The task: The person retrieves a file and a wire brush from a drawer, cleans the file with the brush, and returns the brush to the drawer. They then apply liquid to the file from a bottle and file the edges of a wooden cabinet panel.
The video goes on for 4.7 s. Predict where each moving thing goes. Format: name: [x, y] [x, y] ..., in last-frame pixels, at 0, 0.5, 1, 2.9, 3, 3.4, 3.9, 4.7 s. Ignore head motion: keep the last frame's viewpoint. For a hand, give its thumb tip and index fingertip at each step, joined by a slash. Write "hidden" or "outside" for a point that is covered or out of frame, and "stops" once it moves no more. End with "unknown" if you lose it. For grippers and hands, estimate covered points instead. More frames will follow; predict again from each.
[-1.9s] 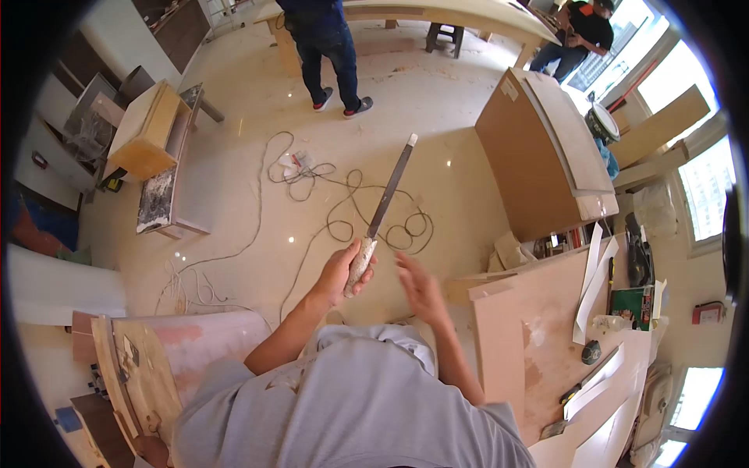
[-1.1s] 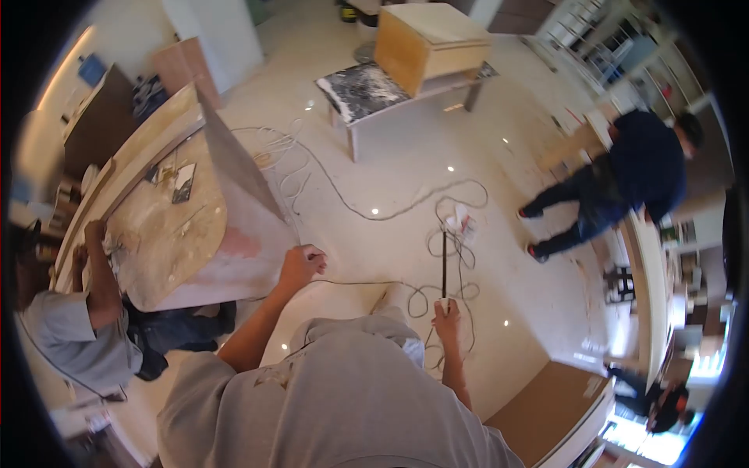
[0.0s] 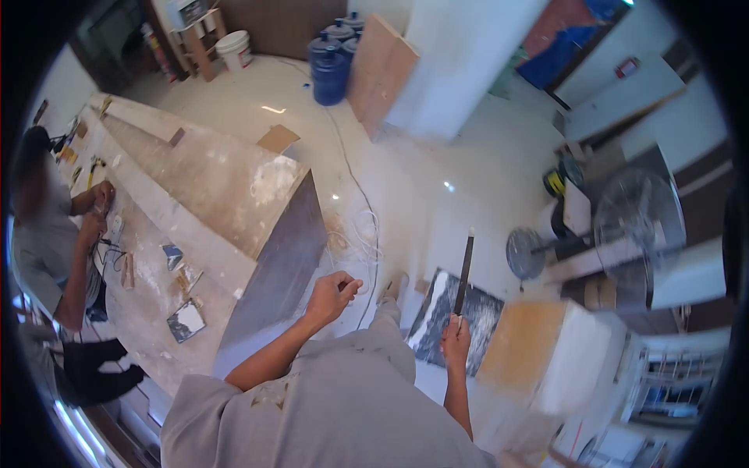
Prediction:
flat metal file with white handle: [461, 292] [417, 93] [343, 67] hidden [290, 174] stops
left hand: [359, 279]/[354, 288] [363, 142]/[362, 156] [313, 81]/[317, 90] unknown
right hand: [454, 316]/[447, 318] [428, 113]/[426, 117] [361, 70]/[361, 74] unknown

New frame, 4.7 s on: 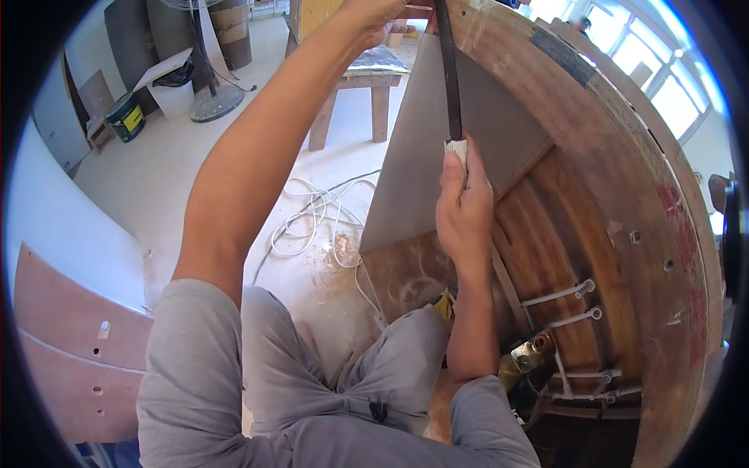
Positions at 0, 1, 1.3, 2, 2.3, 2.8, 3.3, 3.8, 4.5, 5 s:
flat metal file with white handle: [454, 110] [441, 102] [447, 96] [439, 92] [434, 89] [449, 95] [479, 96] [477, 119] [465, 131] [460, 134]
left hand: outside outside outside outside outside outside outside/[418, 5] [432, 40]/[418, 38] [420, 26]/[416, 27] [402, 29]/[392, 35]
right hand: [450, 154]/[457, 135] [444, 140]/[454, 119] [447, 134]/[454, 117] [444, 134]/[455, 114] [442, 131]/[454, 112] [446, 131]/[457, 113] [470, 145]/[476, 123] [467, 172]/[479, 146] [464, 188]/[474, 161] [462, 192]/[476, 163]

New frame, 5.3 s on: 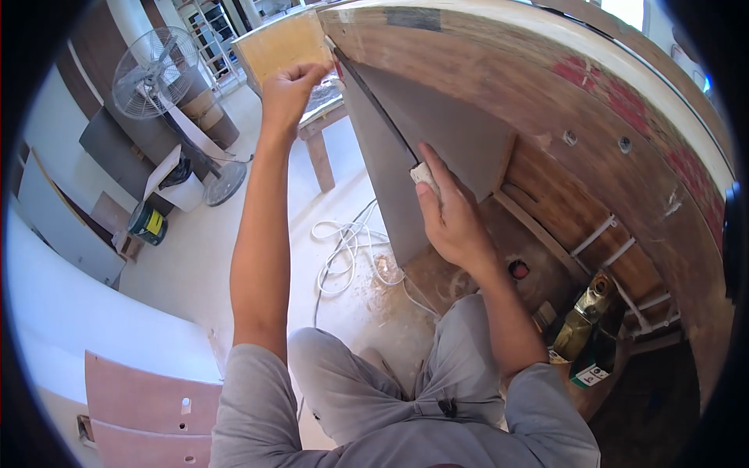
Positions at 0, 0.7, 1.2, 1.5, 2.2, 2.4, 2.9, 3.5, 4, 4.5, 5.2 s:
flat metal file with white handle: [399, 137] [393, 123] [381, 113] [381, 111] [379, 111] [387, 112] [386, 112] [374, 108] [372, 107] [376, 116] [398, 121]
left hand: [324, 62]/[322, 67] [323, 37]/[325, 44] [319, 34]/[318, 41] [318, 31]/[319, 38] [309, 37]/[315, 42] [312, 33]/[317, 39] [310, 32]/[315, 36] [308, 31]/[312, 36] [307, 30]/[311, 35] [297, 27]/[305, 31] [316, 37]/[318, 40]
right hand: [421, 184]/[423, 145] [413, 176]/[407, 135] [404, 162]/[397, 123] [402, 158]/[396, 121] [399, 154]/[390, 118] [401, 155]/[392, 118] [398, 151]/[388, 114] [389, 149]/[381, 114] [389, 147]/[381, 113] [388, 159]/[382, 117] [413, 156]/[407, 130]

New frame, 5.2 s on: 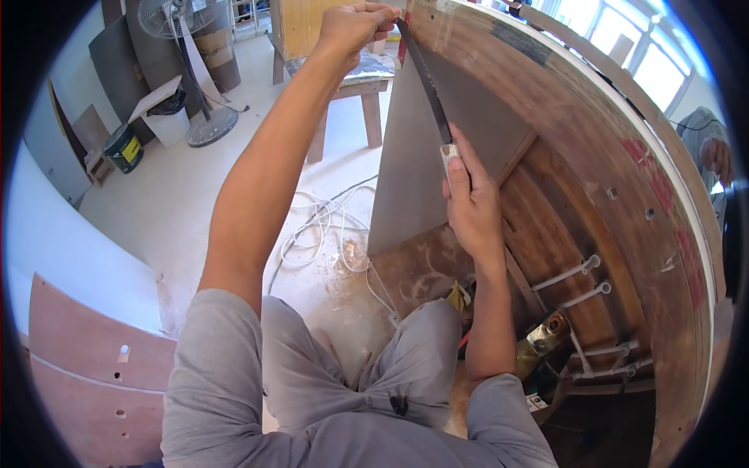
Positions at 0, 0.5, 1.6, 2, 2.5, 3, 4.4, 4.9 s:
flat metal file with white handle: [440, 119] [426, 107] [438, 109] [427, 101] [437, 112] [423, 102] [426, 118] [434, 122]
right hand: [452, 158]/[450, 131] [443, 148]/[440, 125] [445, 144]/[442, 121] [443, 143]/[440, 120] [444, 144]/[442, 120] [440, 141]/[438, 119] [433, 152]/[431, 129] [439, 156]/[436, 133]

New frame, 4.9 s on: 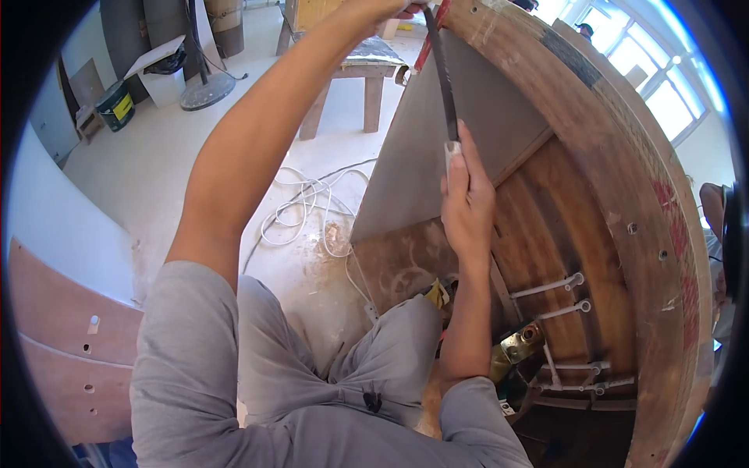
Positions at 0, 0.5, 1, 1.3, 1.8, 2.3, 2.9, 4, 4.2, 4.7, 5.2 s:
flat metal file with white handle: [451, 116] [429, 119] [419, 126] [427, 143] [419, 146] [435, 138] [435, 131] [435, 127] [413, 122] [416, 124] [400, 151]
left hand: outside/[418, 3] [408, 7]/[405, 14] [399, 23]/[395, 27] [409, 29]/[404, 34] [399, 34]/[394, 38] [409, 23]/[405, 29] [403, 19]/[397, 22] [406, 17]/[405, 21] [389, 23]/[386, 27] [382, 12]/[383, 14] [348, 66]/[357, 71]
right hand: [453, 153]/[452, 128] [437, 157]/[436, 132] [426, 165]/[427, 142] [430, 179]/[434, 152] [423, 182]/[425, 157] [438, 178]/[437, 153] [437, 169]/[437, 144] [441, 167]/[440, 143] [430, 164]/[429, 142] [431, 170]/[439, 143] [419, 201]/[403, 189]

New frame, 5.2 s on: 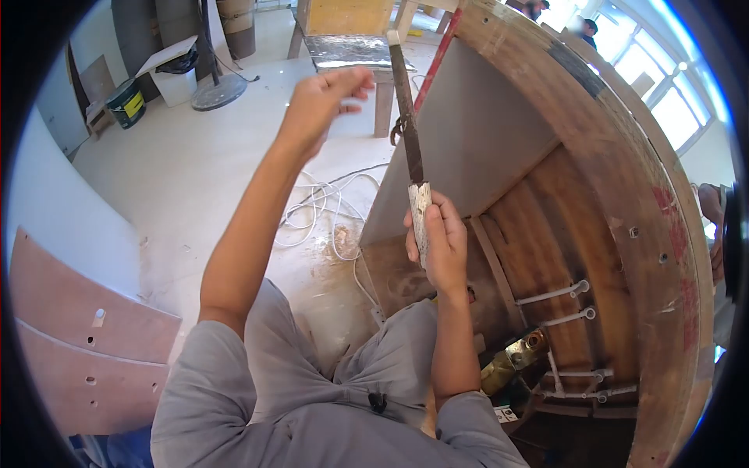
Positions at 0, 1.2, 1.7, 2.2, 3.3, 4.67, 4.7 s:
flat metal file with white handle: [413, 157] [459, 114] [441, 112] [461, 121] [456, 131] [419, 149] [423, 150]
left hand: [364, 72]/[372, 77] [434, 7]/[430, 5] [412, 17]/[407, 16] [434, 6]/[432, 3] [426, 18]/[424, 18] [406, 52]/[405, 52] [408, 52]/[406, 52]
right hand: [430, 206]/[415, 194] [461, 161]/[475, 131] [448, 160]/[458, 134] [470, 168]/[464, 143] [463, 171]/[460, 149] unknown

